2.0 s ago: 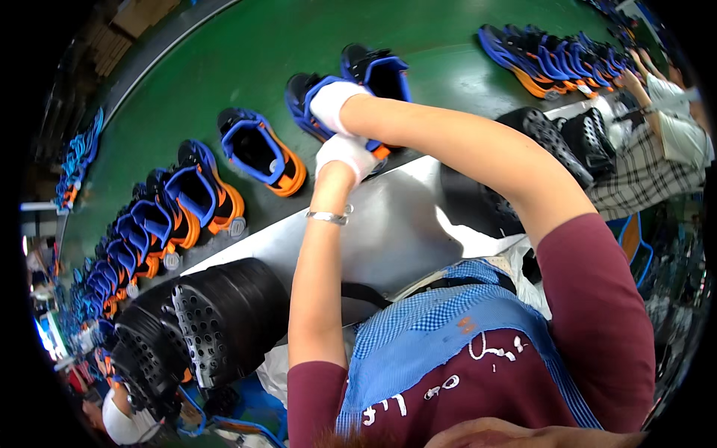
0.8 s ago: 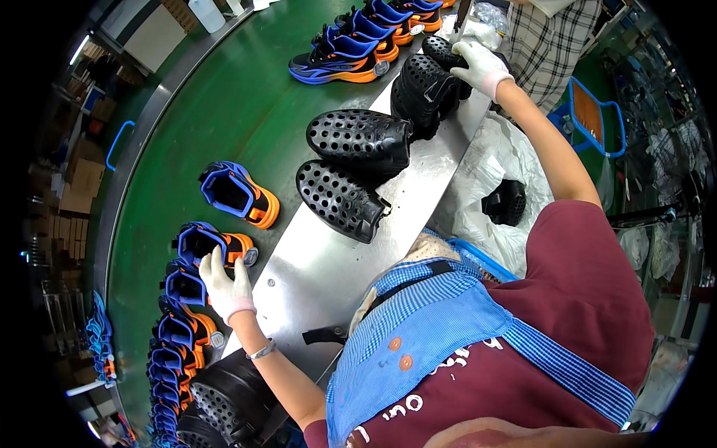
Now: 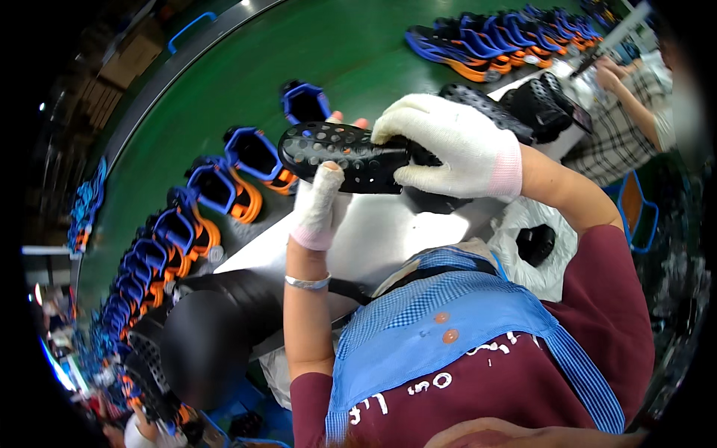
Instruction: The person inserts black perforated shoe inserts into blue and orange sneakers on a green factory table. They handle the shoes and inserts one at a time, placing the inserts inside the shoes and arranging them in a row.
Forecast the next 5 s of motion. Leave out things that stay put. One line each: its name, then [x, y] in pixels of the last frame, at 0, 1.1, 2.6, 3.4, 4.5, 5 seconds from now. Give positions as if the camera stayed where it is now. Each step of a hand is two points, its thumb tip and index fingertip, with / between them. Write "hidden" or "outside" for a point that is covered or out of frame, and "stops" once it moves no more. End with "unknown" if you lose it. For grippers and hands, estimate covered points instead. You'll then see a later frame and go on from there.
blue and orange sneaker: [305, 104] [291, 112] [294, 120] [295, 121] [274, 136] [274, 136]
blue and orange sneaker: [448, 54] [448, 54] [434, 54] [368, 79] [374, 97] [368, 100]
blue and orange sneaker: [473, 43] [473, 43] [460, 46] [385, 85] stops
black perforated shoe insert: [342, 157] [300, 108] hidden hidden hidden hidden
left hand: [334, 162]/[339, 119] [334, 134]/[327, 129] [327, 144]/[317, 152] [322, 143]/[313, 149] [367, 126]/[359, 116] [367, 130]/[355, 112]
right hand: [405, 166]/[386, 135] [308, 104]/[321, 98] [460, 44]/[472, 40] [410, 42]/[407, 46] [557, 120]/[557, 105] [555, 120]/[558, 109]

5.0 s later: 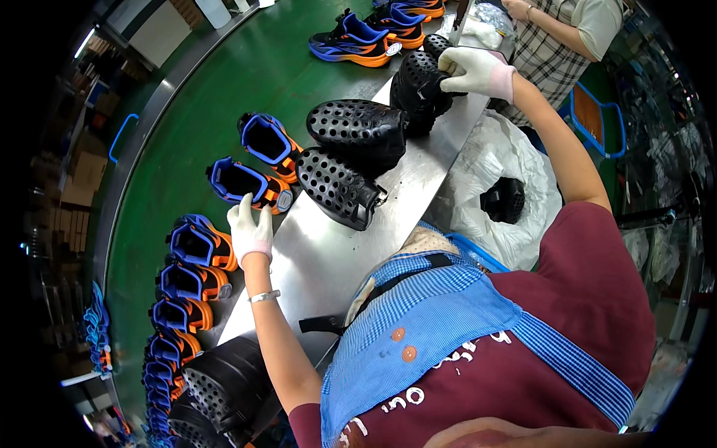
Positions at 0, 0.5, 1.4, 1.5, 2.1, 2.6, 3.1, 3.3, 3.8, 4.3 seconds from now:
blue and orange sneaker: [247, 185] [244, 187] [234, 198] [234, 198] [234, 198] [225, 201] [231, 198] [237, 198] [232, 205] [215, 222]
blue and orange sneaker: [269, 146] [269, 146] [269, 146] [269, 146] [269, 146] [269, 146] [269, 146] [269, 146] [269, 146] [270, 160]
black perforated shoe insert: [426, 76] [426, 77] [396, 56] [369, 64] [233, 245] [227, 198] hidden hidden hidden hidden
left hand: [264, 208]/[249, 195] [262, 214]/[247, 203] [238, 195]/[221, 183] [238, 191]/[223, 177] [203, 247]/[214, 227] [271, 212]/[258, 203] [284, 204]/[279, 202] [287, 206]/[283, 208] [267, 204]/[261, 208] [277, 192]/[267, 173]
right hand: [445, 86]/[446, 71] [448, 95]/[450, 73] [430, 77]/[423, 39] [415, 88]/[404, 46] [260, 258]/[258, 217] [240, 192]/[247, 166] [241, 201]/[248, 195] [242, 197]/[245, 193] [252, 145]/[252, 127] [460, 73]/[468, 52]

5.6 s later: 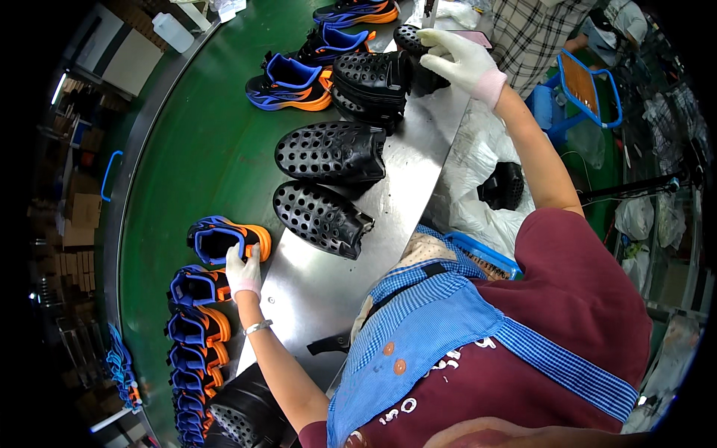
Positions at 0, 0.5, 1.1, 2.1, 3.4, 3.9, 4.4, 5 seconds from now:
blue and orange sneaker: [227, 241] [227, 241] [223, 249] [193, 278] [213, 260] [213, 258] [210, 265] [203, 273]
black perforated shoe insert: [414, 41] [423, 40] [422, 40] [227, 262] hidden hidden hidden hidden
black perforated shoe insert: [372, 73] [372, 73] [372, 73] hidden hidden hidden hidden [402, 59]
left hand: [254, 247]/[246, 248] [254, 249]/[242, 248] [248, 259]/[230, 248] [222, 272]/[232, 259] [260, 251]/[258, 254] [258, 255]/[255, 259] [231, 269]/[208, 261] [285, 148]/[273, 128]
right hand: [421, 66]/[417, 36] [435, 45]/[440, 31] [437, 52]/[447, 36] [236, 260]/[235, 235] [219, 264]/[222, 254] [215, 268]/[217, 259] [347, 61]/[352, 47] [441, 65]/[420, 42]

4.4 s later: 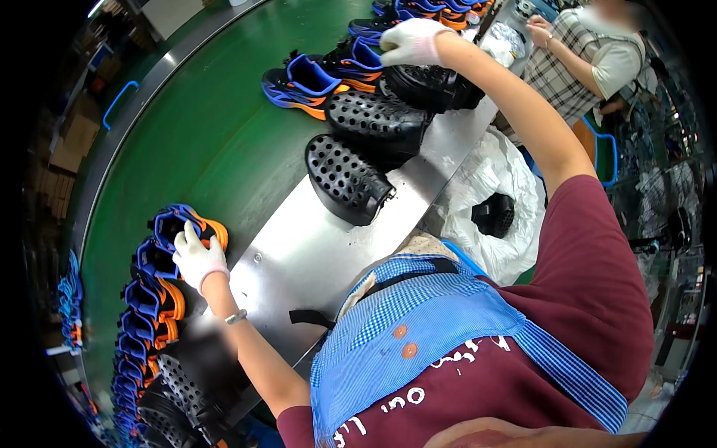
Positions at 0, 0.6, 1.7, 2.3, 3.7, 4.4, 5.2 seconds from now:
blue and orange sneaker: [188, 227] [178, 244] stops
blue and orange sneaker: [303, 86] [303, 86] [270, 115] [314, 97] stops
black perforated shoe insert: hidden [428, 76] [437, 66] [437, 60] [311, 72] [257, 146] [257, 163]
left hand: [210, 236]/[188, 222] [298, 128]/[290, 106] [268, 160]/[258, 137] [269, 137]/[262, 118] [285, 73]/[291, 69] [223, 165]/[230, 157] [209, 153]/[232, 140]
right hand: [382, 62]/[388, 51] [463, 90]/[449, 64] [474, 88]/[468, 62] [471, 76]/[461, 49] [399, 72]/[392, 37] [267, 139]/[287, 115] [260, 164]/[279, 144]

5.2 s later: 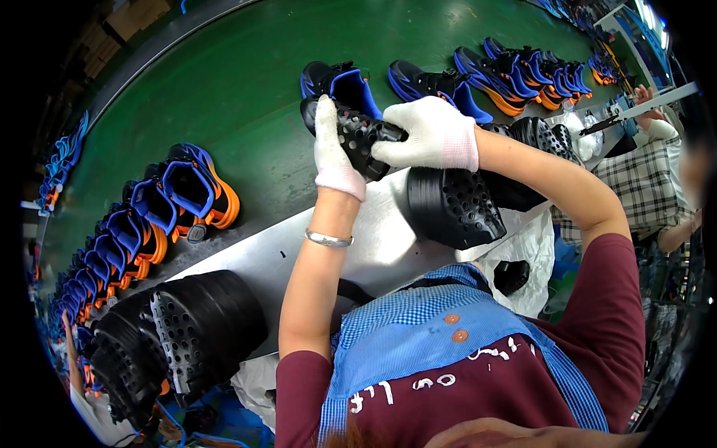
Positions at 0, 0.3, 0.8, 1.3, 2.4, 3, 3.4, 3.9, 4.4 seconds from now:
blue and orange sneaker: [339, 92] [339, 98] [331, 101] [329, 101] [317, 108] stops
blue and orange sneaker: [437, 90] [437, 90] [437, 90] [437, 90] [421, 101] [410, 96] [387, 99] [397, 98] [397, 98]
black perforated shoe insert: [354, 137] [381, 111] hidden hidden hidden hidden hidden hidden hidden
black perforated shoe insert: hidden hidden hidden hidden [577, 153] [570, 149] [565, 146] [579, 121] [437, 120]
left hand: [319, 100]/[346, 100] [363, 136]/[357, 120] [370, 140]/[365, 136] [372, 143]/[364, 143] [438, 136]/[440, 124] [419, 127]/[416, 121] [386, 131]/[383, 113] [460, 111]/[447, 67] [416, 108]/[424, 102]
right hand: [382, 149]/[404, 136] [400, 108]/[417, 102] [349, 112]/[354, 109] [335, 114]/[340, 113] [517, 151]/[513, 123] [564, 137]/[568, 121] [560, 157]/[571, 151] [574, 151]/[589, 131] [466, 149]/[476, 131]

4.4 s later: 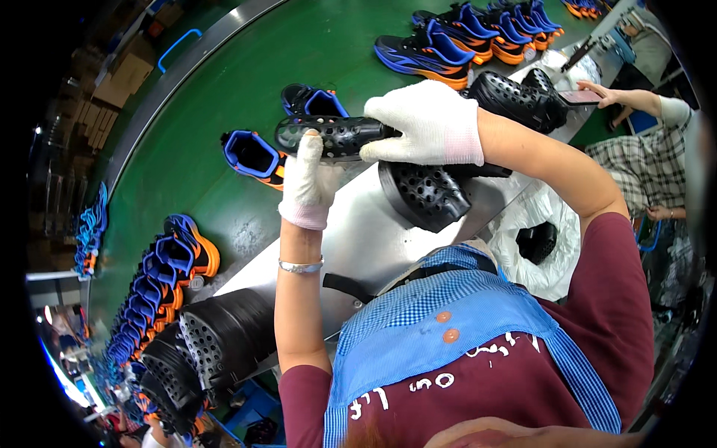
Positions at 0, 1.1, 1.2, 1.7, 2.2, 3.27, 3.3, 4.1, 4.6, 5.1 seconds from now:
blue and orange sneaker: [314, 105] [311, 119] [312, 115] [307, 118] [295, 127] [258, 152] stops
blue and orange sneaker: [423, 56] [423, 56] [423, 56] [423, 56] [423, 56] [423, 56] [423, 56] [343, 100] [306, 94] [306, 94]
black perforated shoe insert: hidden hidden hidden hidden hidden [513, 97] [513, 97] [508, 98] [525, 67] [324, 121]
left hand: [310, 133]/[329, 118] [355, 153]/[349, 151] [349, 157]/[347, 152] [356, 142]/[347, 147] [319, 126]/[314, 140] [406, 98]/[407, 73] [414, 95]/[416, 72] [352, 120]/[343, 114] [337, 111]/[329, 93] [280, 98]/[309, 80]
right hand: [370, 155]/[390, 126] [317, 125]/[320, 123] [313, 124]/[316, 123] [324, 120]/[319, 115] [446, 71]/[447, 62] [549, 119]/[548, 90] [549, 119]/[548, 90] [546, 113]/[538, 94] [560, 99]/[552, 73] [366, 141]/[371, 107]

